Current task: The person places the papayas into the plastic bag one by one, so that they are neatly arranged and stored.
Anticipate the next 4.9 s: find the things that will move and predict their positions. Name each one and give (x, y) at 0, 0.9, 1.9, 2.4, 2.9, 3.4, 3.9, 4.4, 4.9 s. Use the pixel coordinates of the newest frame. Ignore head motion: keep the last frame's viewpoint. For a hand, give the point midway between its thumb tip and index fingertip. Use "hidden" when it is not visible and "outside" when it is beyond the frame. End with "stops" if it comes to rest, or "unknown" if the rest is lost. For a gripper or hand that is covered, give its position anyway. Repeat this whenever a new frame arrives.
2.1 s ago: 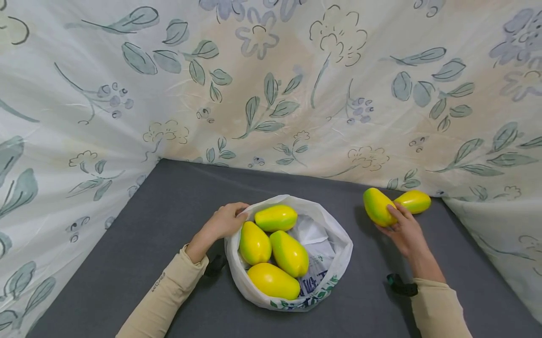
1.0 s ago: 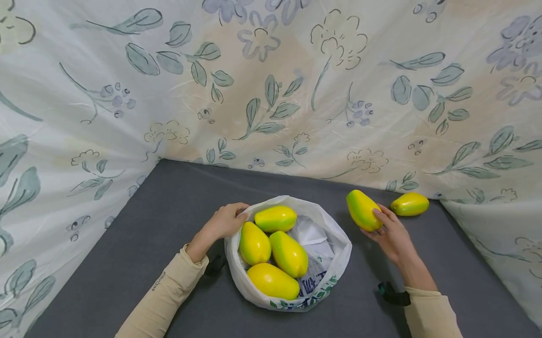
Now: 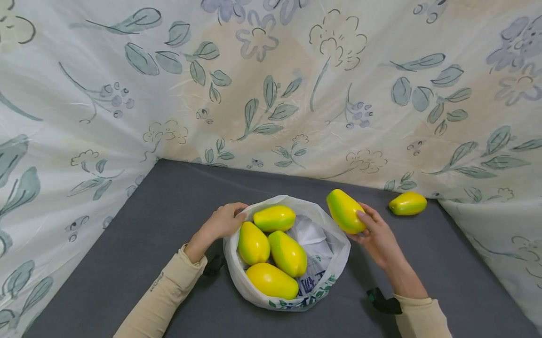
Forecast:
yellow-green papaya: (346, 211) (335, 216) (317, 225) (313, 224) (311, 225) (308, 227) stops
right hand: (361, 206) (349, 211) (330, 219) (325, 219) (323, 219) (318, 224) stops

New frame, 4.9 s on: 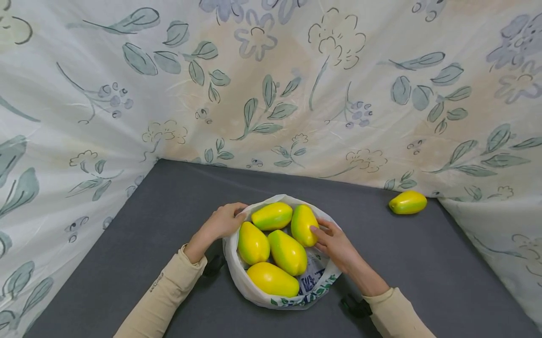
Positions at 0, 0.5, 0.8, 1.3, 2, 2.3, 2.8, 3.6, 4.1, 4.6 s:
right hand: (316, 223) (319, 223) (327, 220) (343, 212) (369, 206) (377, 207) (389, 208) (409, 215) (424, 215) (430, 214)

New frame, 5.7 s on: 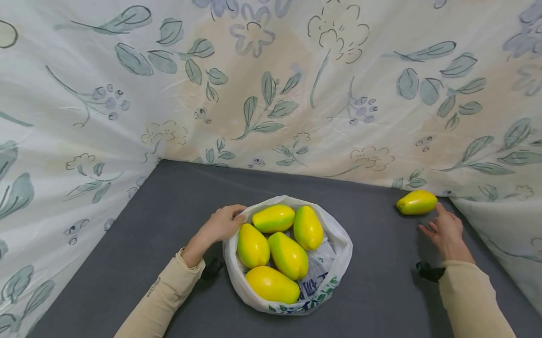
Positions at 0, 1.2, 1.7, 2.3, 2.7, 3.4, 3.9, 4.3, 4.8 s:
right hand: (448, 207) (453, 202) (451, 198) (447, 198) (436, 196) (441, 196) (443, 197) (441, 197) (435, 197)

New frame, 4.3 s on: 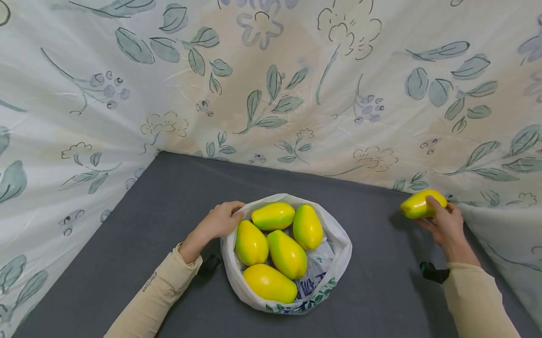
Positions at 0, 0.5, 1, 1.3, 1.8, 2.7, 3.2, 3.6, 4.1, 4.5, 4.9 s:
yellow-green papaya: (423, 204) (417, 205) (408, 205) (405, 204) (392, 205) (371, 207) (363, 211) (355, 216) (345, 222) (340, 228) (338, 233)
right hand: (443, 200) (437, 200) (429, 200) (426, 198) (410, 196) (387, 195) (379, 198) (370, 203) (359, 208) (354, 213) (351, 220)

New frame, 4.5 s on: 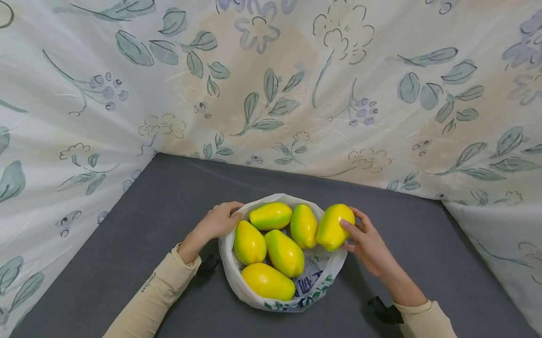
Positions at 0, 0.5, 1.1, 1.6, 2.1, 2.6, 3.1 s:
yellow-green papaya: (335, 227) (333, 233) (329, 245) (327, 251) (322, 263) (321, 265) (320, 268)
right hand: (349, 213) (347, 219) (340, 233) (337, 238) (333, 249) stops

